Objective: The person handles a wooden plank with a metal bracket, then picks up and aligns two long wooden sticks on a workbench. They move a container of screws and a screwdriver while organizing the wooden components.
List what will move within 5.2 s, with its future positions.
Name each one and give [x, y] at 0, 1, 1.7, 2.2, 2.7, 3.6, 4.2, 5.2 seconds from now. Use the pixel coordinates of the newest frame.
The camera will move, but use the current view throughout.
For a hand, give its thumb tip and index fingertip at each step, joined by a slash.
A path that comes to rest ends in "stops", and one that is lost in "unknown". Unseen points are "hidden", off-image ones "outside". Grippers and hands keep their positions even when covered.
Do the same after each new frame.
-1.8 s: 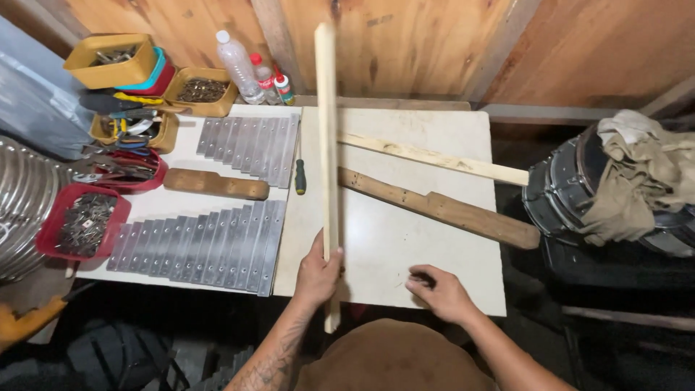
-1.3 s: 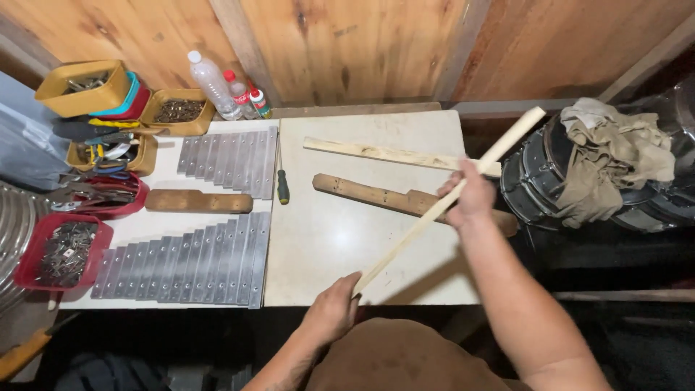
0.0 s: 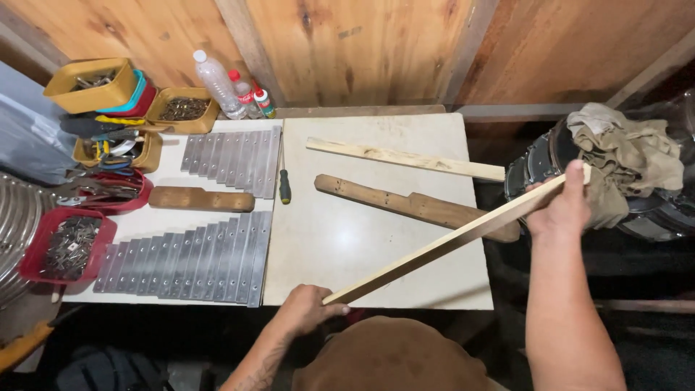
plain pale wooden stick: [456, 238] [347, 279] [260, 290] [279, 274] [263, 315] [308, 193] [384, 173] [343, 189]
pale wooden stick with knots and a grey tip: [404, 159] [404, 159] [404, 159] [404, 159] [391, 141] [484, 129] [392, 182] [326, 207]
left hand: [349, 309]/[329, 315] [329, 308]/[323, 281] [287, 338]/[270, 333] [297, 314]/[285, 308] [288, 369]/[265, 359] [326, 267]/[303, 245] [369, 244]/[359, 206] [358, 252]/[346, 199]
right hand: [578, 163]/[567, 178] [516, 189]/[519, 192] [494, 168]/[495, 171] [488, 154]/[489, 151] [484, 149]/[485, 157] [576, 50]/[598, 8] [362, 181]/[398, 65] [306, 156]/[314, 126]

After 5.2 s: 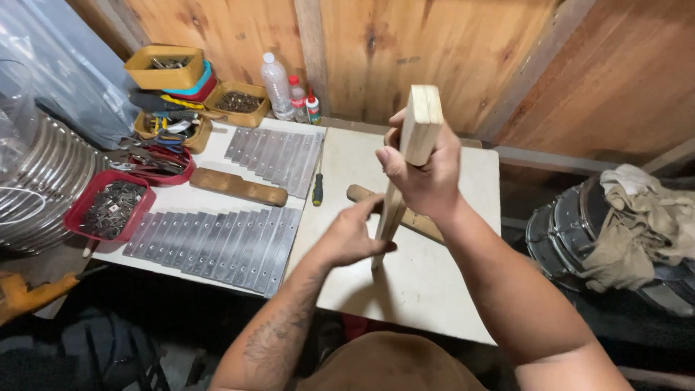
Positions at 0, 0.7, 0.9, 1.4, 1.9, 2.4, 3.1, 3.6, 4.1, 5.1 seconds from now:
plain pale wooden stick: [399, 187] [384, 184] [394, 181] [303, 170] [215, 187] [413, 227] [423, 222] [411, 220] [407, 224] [345, 201]
pale wooden stick with knots and a grey tip: [407, 187] [394, 185] [407, 182] [313, 160] [201, 170] [413, 230] [432, 221] [418, 221] [412, 226] [409, 231]
left hand: [397, 249]/[390, 200] [421, 189]/[411, 171] [429, 215]/[421, 181] [353, 202]/[349, 168] [271, 177]/[250, 156] [404, 209]/[413, 204] [412, 273]/[403, 280] [412, 300]/[391, 287] [406, 306]/[391, 295] [335, 286]/[319, 271]
right hand: [380, 147]/[393, 123] [363, 240]/[368, 230] [364, 246]/[371, 234] [375, 275]/[386, 265] [460, 308]/[459, 317] [430, 270]/[401, 293] [412, 260]/[411, 267] [394, 261]/[393, 263] [398, 276]/[397, 280] [398, 291]/[407, 281]

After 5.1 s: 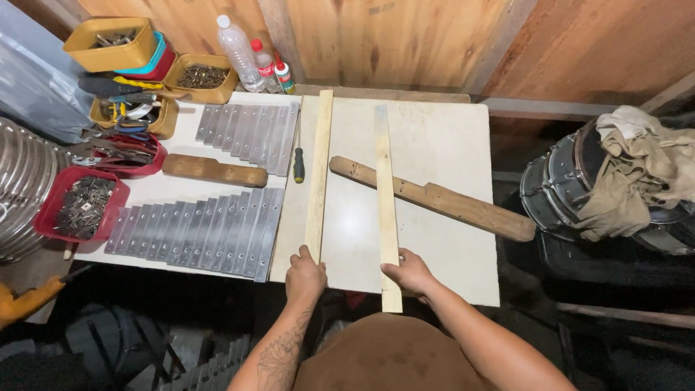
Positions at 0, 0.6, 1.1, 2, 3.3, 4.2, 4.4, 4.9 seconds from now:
pale wooden stick with knots and a grey tip: [387, 206] [381, 205] [383, 182] [462, 135] [523, 209] [488, 201] [427, 213] [355, 234]
left hand: [321, 266]/[304, 252] [341, 267]/[327, 254] [367, 252]/[377, 250] [373, 266]/[368, 242] [356, 238]/[344, 217] [314, 248]/[310, 220] [267, 245]/[259, 219] [215, 262]/[207, 230]
right hand: [383, 266]/[394, 254] [385, 258]/[389, 254] [391, 219]/[388, 218] [388, 218]/[386, 204] [414, 229]/[419, 199] [465, 200]/[465, 182] [502, 199]/[500, 183] [463, 223]/[471, 196]

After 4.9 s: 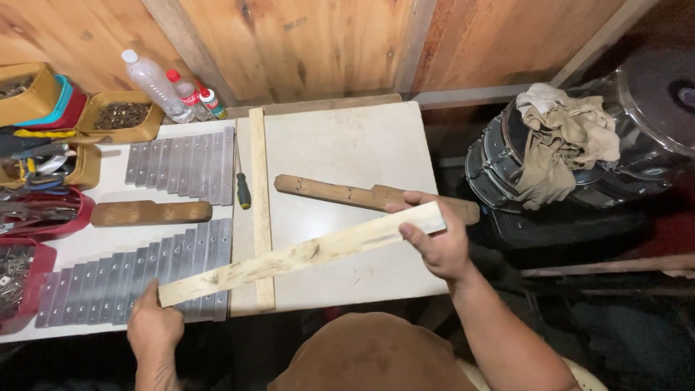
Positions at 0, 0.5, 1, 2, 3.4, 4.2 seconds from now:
pale wooden stick with knots and a grey tip: [306, 254] [301, 290] [310, 262] [441, 216] [452, 199] [407, 221]
left hand: [165, 312]/[152, 280] [189, 337]/[196, 312] [182, 331]/[188, 303] [306, 310]/[299, 291] [340, 303]/[332, 288] [310, 316]/[304, 297]
right hand: [400, 228]/[405, 198] [363, 290]/[386, 249] [399, 230]/[425, 189] [457, 194]/[446, 186] [435, 198]/[429, 202] [399, 217]/[403, 217]

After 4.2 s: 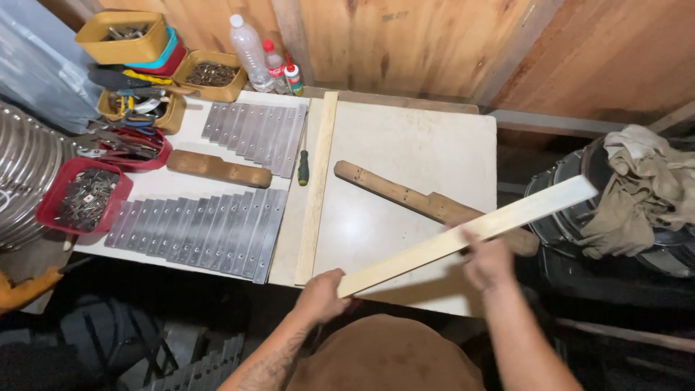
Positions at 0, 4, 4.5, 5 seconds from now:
pale wooden stick with knots and a grey tip: [467, 235] hidden hidden [351, 226]
long brown notched wooden plank: [434, 206] [401, 96] stops
right hand: [459, 228]/[462, 229] [481, 98]/[503, 93] [481, 95]/[502, 93] [430, 166]/[430, 169]

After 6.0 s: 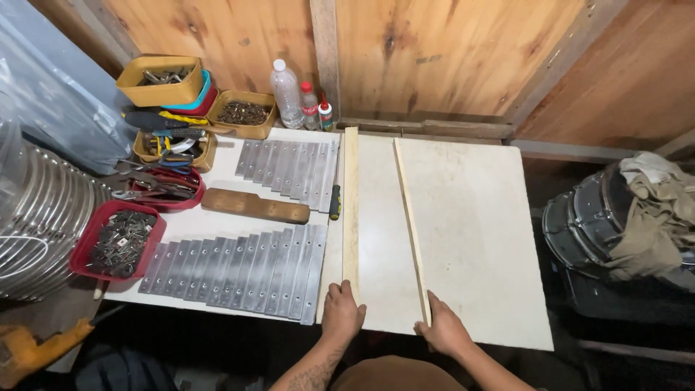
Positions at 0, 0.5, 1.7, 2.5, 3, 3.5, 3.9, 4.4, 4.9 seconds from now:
plain pale wooden stick: [351, 217] [354, 217] [355, 213] [352, 213] [353, 212] [355, 212] [362, 214] stops
pale wooden stick with knots and a grey tip: [414, 239] [414, 240] [392, 216] [397, 218] stops
left hand: [363, 306]/[347, 285] [365, 293]/[350, 273] [366, 281]/[360, 277] [363, 283]/[355, 279] [364, 284]/[355, 278] [364, 283]/[353, 265] [372, 287]/[358, 268] [375, 288]/[363, 272] [376, 282]/[367, 272]
right hand: [417, 322]/[430, 289] [419, 329]/[428, 290] [384, 306]/[400, 271] [392, 303]/[400, 284] [393, 297]/[406, 276] [385, 300]/[401, 277] stops

